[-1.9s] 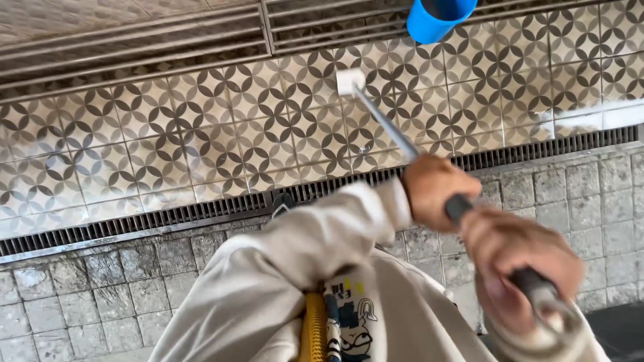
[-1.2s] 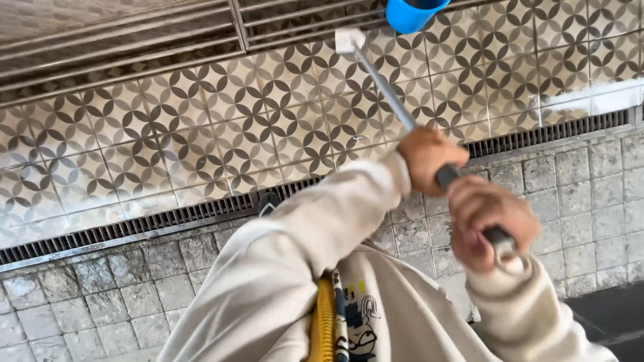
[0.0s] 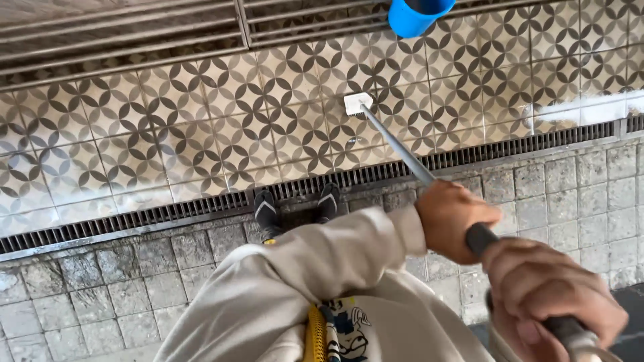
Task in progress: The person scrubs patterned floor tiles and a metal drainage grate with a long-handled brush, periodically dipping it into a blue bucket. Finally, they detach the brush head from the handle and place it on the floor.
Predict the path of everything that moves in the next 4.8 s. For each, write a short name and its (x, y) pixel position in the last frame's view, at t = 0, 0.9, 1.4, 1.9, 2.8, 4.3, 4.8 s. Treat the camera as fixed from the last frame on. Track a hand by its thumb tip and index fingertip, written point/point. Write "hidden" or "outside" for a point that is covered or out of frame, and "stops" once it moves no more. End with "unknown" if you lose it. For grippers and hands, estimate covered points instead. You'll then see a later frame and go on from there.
long-handled scrub brush with gray pole and white head: (421, 172) (403, 212) (469, 187) (549, 77) (551, 136) (285, 289) (162, 269)
left hand: (496, 235)/(473, 229) (461, 271)/(453, 258) (509, 287)/(505, 264) (578, 167)/(577, 144) (631, 263)/(629, 234) (349, 318)/(340, 305) (271, 308)/(253, 292)
right hand: (528, 308)/(533, 306) outside outside (635, 245)/(641, 239) (632, 350)/outside outside outside

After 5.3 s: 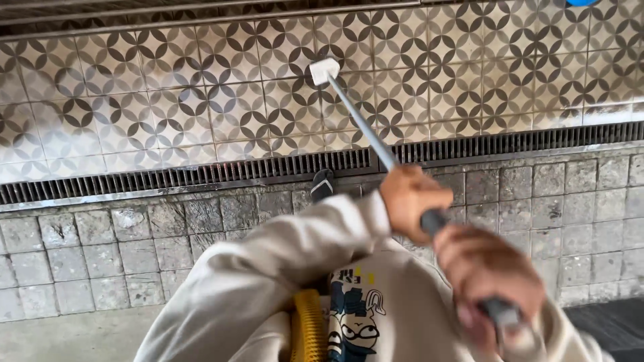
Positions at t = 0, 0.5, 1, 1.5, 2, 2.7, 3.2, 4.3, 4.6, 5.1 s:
long-handled scrub brush with gray pole and white head: (386, 157) (386, 141) (372, 140) (364, 150) (366, 137) (385, 117) (398, 136) (433, 97) (457, 134) (468, 150)
left hand: (445, 224)/(432, 213) (454, 211)/(436, 200) (435, 200)/(429, 183) (436, 221)/(415, 210) (424, 200)/(417, 192) (442, 188)/(428, 173) (462, 210)/(450, 198) (487, 165)/(469, 155) (516, 208)/(504, 198) (523, 217)/(515, 212)
right hand: (465, 296)/(476, 299) (450, 280)/(466, 284) (432, 253)/(446, 257) (420, 293)/(431, 290) (406, 261)/(416, 259) (420, 248)/(436, 248) (459, 277)/(462, 278) (509, 210)/(501, 210) (548, 266)/(551, 268) (559, 289)/(558, 290)

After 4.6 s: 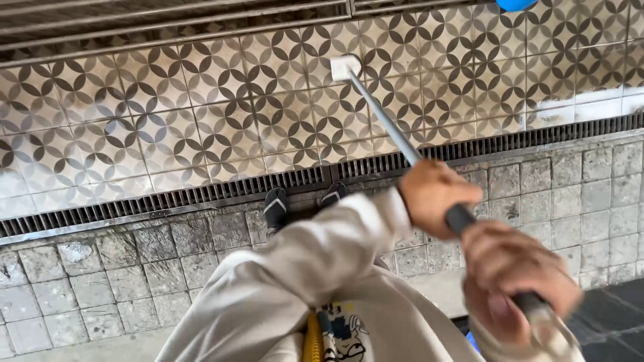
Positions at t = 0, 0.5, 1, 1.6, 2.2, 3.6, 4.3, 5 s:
long-handled scrub brush with gray pole and white head: (410, 153) (421, 168) (377, 240) (293, 266) (284, 270) (283, 217) (306, 231) (288, 188)
left hand: (470, 219)/(459, 210) (477, 226)/(470, 222) (432, 305)/(426, 287) (354, 333)/(343, 319) (343, 325)/(336, 313) (342, 267)/(335, 256) (379, 300)/(369, 282) (345, 242)/(335, 228)
right hand: (488, 290)/(493, 290) (500, 311)/(500, 310) outside outside outside (295, 353)/(308, 356) outside (294, 318)/(310, 316)

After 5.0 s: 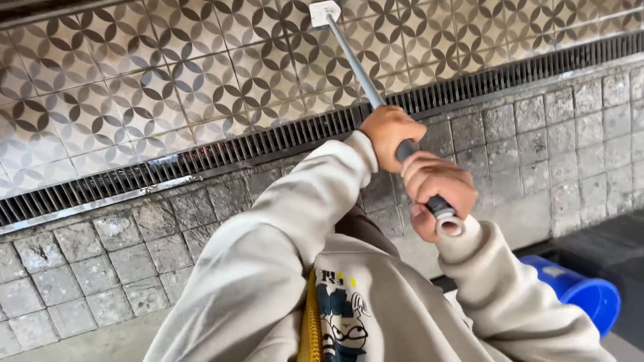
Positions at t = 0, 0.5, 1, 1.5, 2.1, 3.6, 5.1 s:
long-handled scrub brush with gray pole and white head: (375, 100) (391, 107) (393, 130) (392, 145) (386, 139) (376, 93) (364, 143)
left hand: (420, 167)/(410, 152) (432, 171)/(420, 156) (445, 200)/(434, 183) (439, 212)/(430, 200) (429, 205)/(420, 188) (447, 148)/(436, 136) (452, 181)/(440, 167)
right hand: (418, 207)/(430, 207) (430, 217)/(443, 216) (457, 257)/(470, 259) (453, 263)/(465, 264) (450, 266)/(458, 267) (472, 188)/(478, 187) (491, 212)/(494, 215)

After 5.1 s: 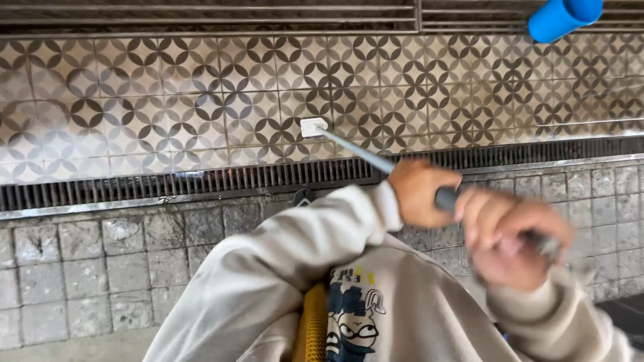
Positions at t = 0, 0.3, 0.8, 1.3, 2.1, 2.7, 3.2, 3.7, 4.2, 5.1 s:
long-handled scrub brush with gray pole and white head: (383, 165) (372, 167) (367, 157) (380, 140) (394, 174) (388, 164) (384, 180) (393, 149) (393, 153) (418, 159)
left hand: (456, 212)/(446, 199) (419, 225)/(416, 213) (418, 218)/(409, 204) (434, 193)/(429, 180) (452, 235)/(446, 218) (440, 219)/(430, 204) (431, 233)/(420, 222) (434, 215)/(427, 199) (432, 216)/(421, 202) (459, 217)/(450, 206)
right hand: (500, 235)/(501, 240) (444, 274)/(449, 273) (442, 265)/(449, 265) (485, 227)/(484, 227) (510, 295)/(512, 288) (488, 269)/(491, 265) (462, 290)/(467, 285) (455, 255)/(460, 254) (450, 249)/(455, 251) (507, 273)/(493, 263)

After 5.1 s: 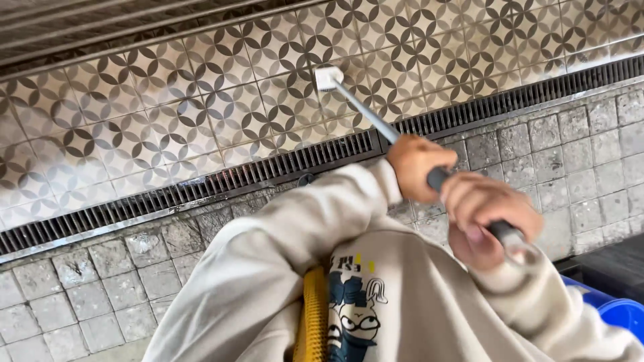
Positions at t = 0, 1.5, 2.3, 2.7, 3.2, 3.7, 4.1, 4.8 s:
long-handled scrub brush with gray pole and white head: (389, 134) (405, 144) (395, 130) (403, 142) (411, 135) (412, 146) (378, 131) (383, 172)
left hand: (450, 184)/(437, 175) (443, 202)/(433, 187) (422, 183)/(417, 170) (436, 194)/(430, 184) (440, 181)/(430, 174) (437, 193)/(431, 182) (424, 177)/(416, 163) (446, 218)/(434, 205)
right hand: (485, 234)/(474, 226) (456, 233)/(461, 238) (435, 224)/(441, 227) (453, 236)/(457, 236) (465, 234)/(476, 235) (472, 240)/(483, 240) (443, 206)/(453, 211) (466, 267)/(473, 263)

